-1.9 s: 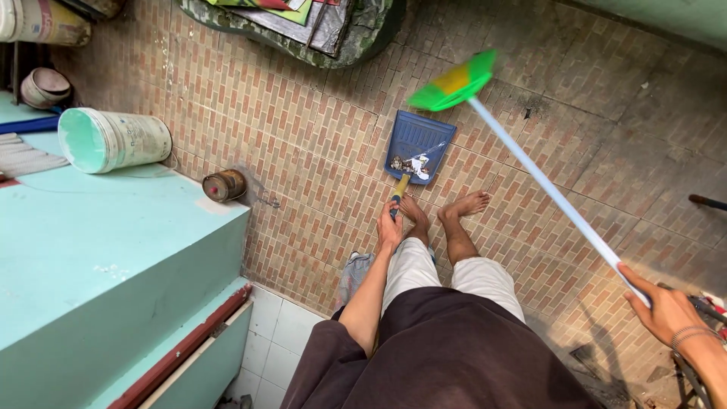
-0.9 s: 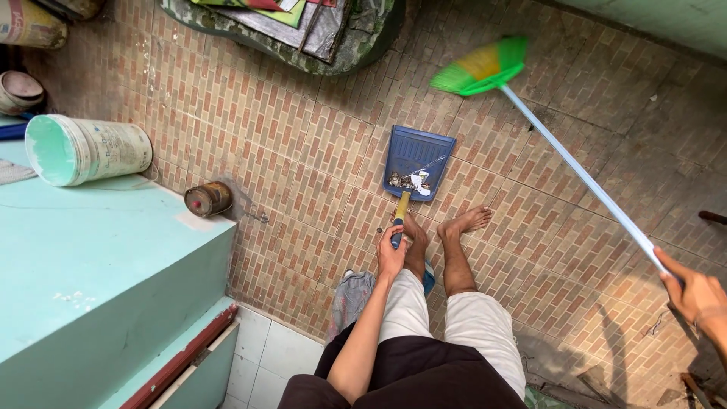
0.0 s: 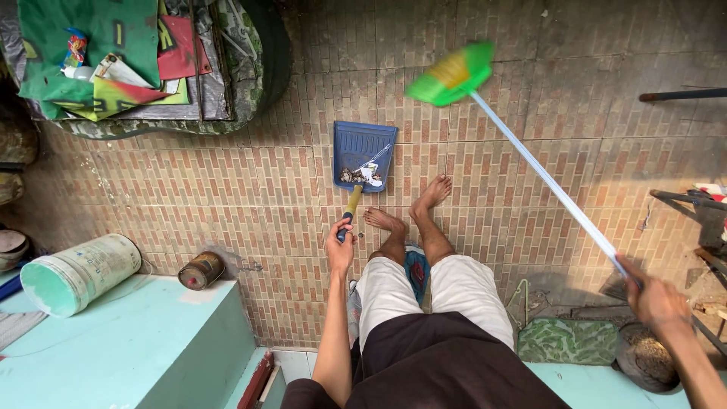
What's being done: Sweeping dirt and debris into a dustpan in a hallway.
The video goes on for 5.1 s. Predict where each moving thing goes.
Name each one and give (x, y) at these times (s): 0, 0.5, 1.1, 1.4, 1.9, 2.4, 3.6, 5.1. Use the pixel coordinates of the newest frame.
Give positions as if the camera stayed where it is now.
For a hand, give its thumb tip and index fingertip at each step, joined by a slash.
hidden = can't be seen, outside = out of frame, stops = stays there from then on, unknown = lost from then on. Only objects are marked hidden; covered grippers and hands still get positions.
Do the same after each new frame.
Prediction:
green broom with pale blue handle: (534, 165) (518, 151) (537, 257) (541, 210) (533, 221) (598, 198) (463, 167) (515, 90)
blue dustpan with yellow handle: (363, 160) (390, 136) (396, 136) (396, 137) (401, 134) (426, 130) stops
left hand: (349, 231)/(349, 219) (362, 193)/(366, 179) (366, 185)/(372, 178) (365, 185)/(369, 179) (377, 186)/(385, 177) (394, 171)/(401, 157) (274, 211)/(280, 195) (360, 266)/(352, 241)
right hand: (625, 278)/(618, 259) (552, 269)/(558, 239) (545, 378)/(553, 351) (523, 329)/(538, 304) (521, 324)/(533, 305) (567, 331)/(582, 310) (490, 312)/(495, 279) (614, 186)/(598, 161)

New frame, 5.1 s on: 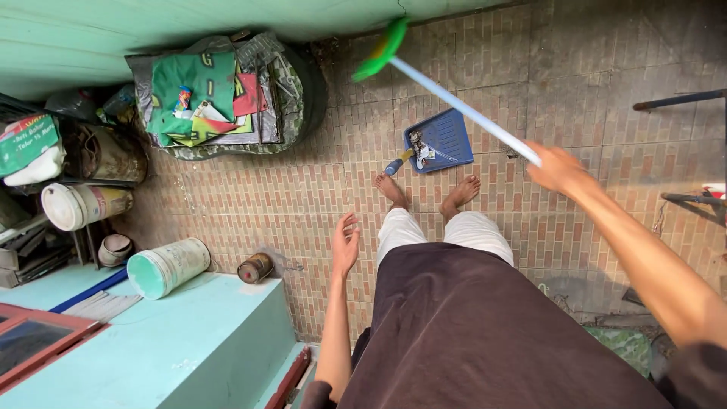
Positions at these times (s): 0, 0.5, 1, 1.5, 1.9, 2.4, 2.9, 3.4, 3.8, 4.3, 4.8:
green broom with pale blue handle: (460, 106) (490, 89) (520, 125) (442, 109) (562, 115) (378, 115) (481, 102) (371, 116) (492, 99) (475, 126) (395, 105)
left hand: (358, 229)/(352, 213) (353, 230)/(347, 214) (359, 232)/(355, 214) (331, 268)/(322, 254) (339, 251)/(332, 236) (333, 234)/(325, 216) (309, 230)/(301, 215) (326, 181)/(321, 163) (392, 171)/(391, 152) (468, 179)/(479, 144) (440, 118)/(438, 121)
right hand: (535, 168)/(527, 151) (564, 122)/(544, 110) (614, 209)/(610, 182) (507, 130)/(490, 120) (639, 192)/(633, 167) (459, 150)/(452, 136) (552, 161)/(551, 139) (440, 145)/(433, 133) (559, 139)/(546, 125) (554, 203)/(551, 180) (438, 133)/(432, 122)

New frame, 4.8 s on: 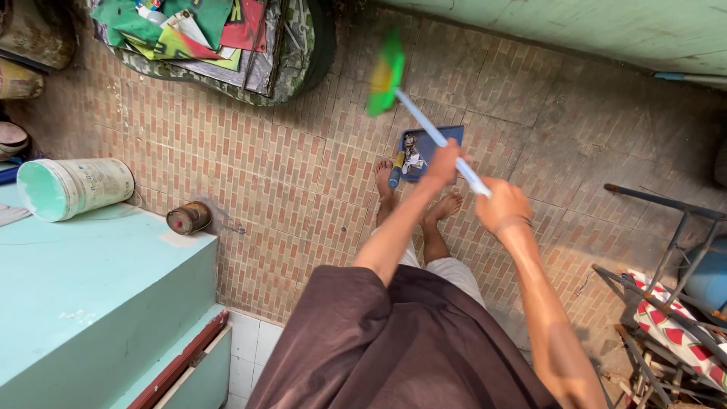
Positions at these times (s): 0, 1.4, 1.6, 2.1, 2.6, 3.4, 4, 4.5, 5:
green broom with pale blue handle: (435, 134) (434, 136) (396, 126) (455, 136) (432, 117) (448, 127) (572, 187) (443, 116) (548, 170)
left hand: (468, 160)/(465, 161) (469, 177)/(469, 175) (440, 165)/(437, 163) (490, 180)/(491, 179) (462, 150)/(458, 146) (470, 163)/(467, 161) (565, 234)/(566, 231) (473, 153)/(470, 151) (553, 219)/(556, 216)
right hand: (482, 194)/(477, 178) (491, 223)/(493, 195) (448, 187)/(448, 166) (508, 230)/(518, 203) (477, 179)/(474, 159) (520, 201)/(519, 180) (595, 288)/(605, 272) (513, 181)/(515, 164) (565, 271)/(577, 258)

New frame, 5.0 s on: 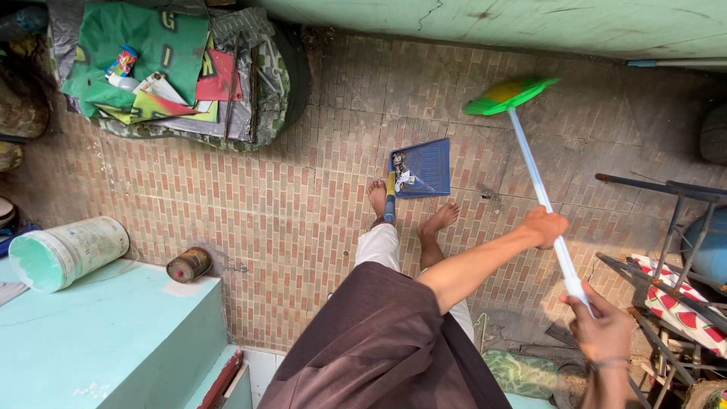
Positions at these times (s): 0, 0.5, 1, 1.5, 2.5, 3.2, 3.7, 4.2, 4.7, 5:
green broom with pale blue handle: (540, 191) (397, 175) (547, 183) (380, 199) (348, 212) (392, 156) (355, 176) (506, 180) (428, 150) (530, 178)
left hand: (551, 235)/(554, 232) (438, 198)/(434, 195) (574, 211)/(569, 213) (424, 217)/(423, 210) (395, 213)/(393, 216) (443, 166)/(442, 165) (406, 182)/(406, 184) (529, 212)/(530, 210) (457, 176)/(454, 175) (534, 216)/(533, 214)
right hand: (572, 299)/(581, 283) (470, 245)/(470, 226) (589, 280)/(600, 261) (466, 255)/(460, 231) (410, 275)/(403, 245) (413, 229)/(412, 206) (418, 230)/(418, 209) (537, 270)/(548, 251) (495, 223)/(494, 204) (567, 272)/(570, 252)

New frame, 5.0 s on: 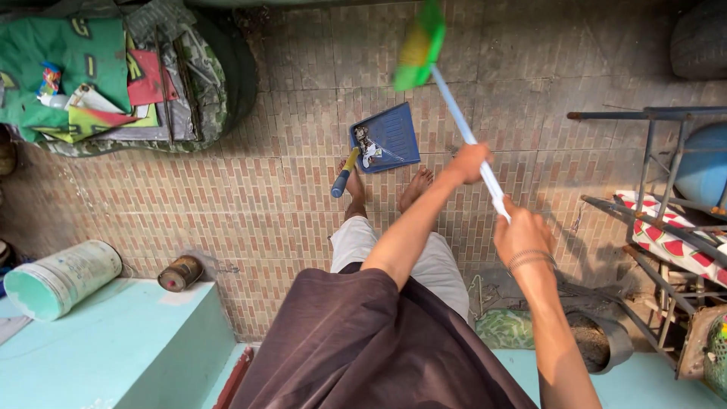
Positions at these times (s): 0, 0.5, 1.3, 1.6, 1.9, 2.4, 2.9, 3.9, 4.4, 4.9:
green broom with pale blue handle: (463, 128) (522, 144) (547, 162) (544, 123) (520, 216) (672, 145) (564, 189) (588, 168) (540, 120) (605, 138)
left hand: (484, 169)/(482, 166) (512, 189)/(514, 188) (514, 204)/(518, 199) (509, 166)/(513, 161) (494, 253)/(496, 250) (625, 192)/(626, 180) (565, 248)/(548, 233) (565, 240)/(548, 225) (550, 158)/(526, 160) (598, 188)/(574, 184)
right hand: (500, 219)/(503, 198) (550, 265)/(559, 243) (541, 278)/(552, 259) (524, 228)/(533, 214) (504, 323)/(514, 308) (618, 227)/(638, 215) (533, 303)/(559, 278) (527, 288)/(560, 261) (526, 219)/(537, 192) (544, 235)/(572, 211)

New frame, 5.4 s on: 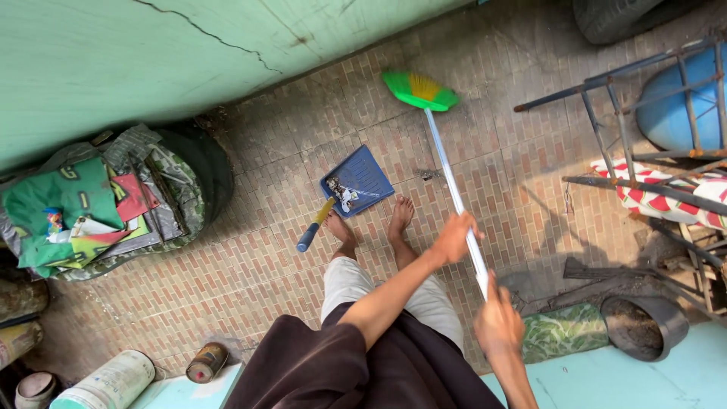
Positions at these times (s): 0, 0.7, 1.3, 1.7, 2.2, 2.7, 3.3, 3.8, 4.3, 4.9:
green broom with pale blue handle: (452, 187) (384, 139) (492, 185) (482, 106) (495, 221) (469, 175) (421, 167) (485, 197) (436, 159) (491, 219)
left hand: (483, 235)/(472, 231) (438, 159)/(420, 155) (507, 233)/(508, 224) (499, 161)/(495, 150) (497, 263)/(500, 260) (470, 228)/(466, 215) (453, 211)/(451, 205) (515, 235)/(514, 229) (470, 198)/(472, 190) (519, 258)/(518, 249)
right hand: (486, 307)/(492, 268) (460, 200)/(447, 178) (519, 295)/(529, 267) (502, 214)/(510, 186) (496, 337)/(511, 315) (468, 277)/(472, 268) (474, 277)/(472, 252) (533, 289)/(533, 265) (505, 259)/(506, 238) (546, 324)/(548, 301)

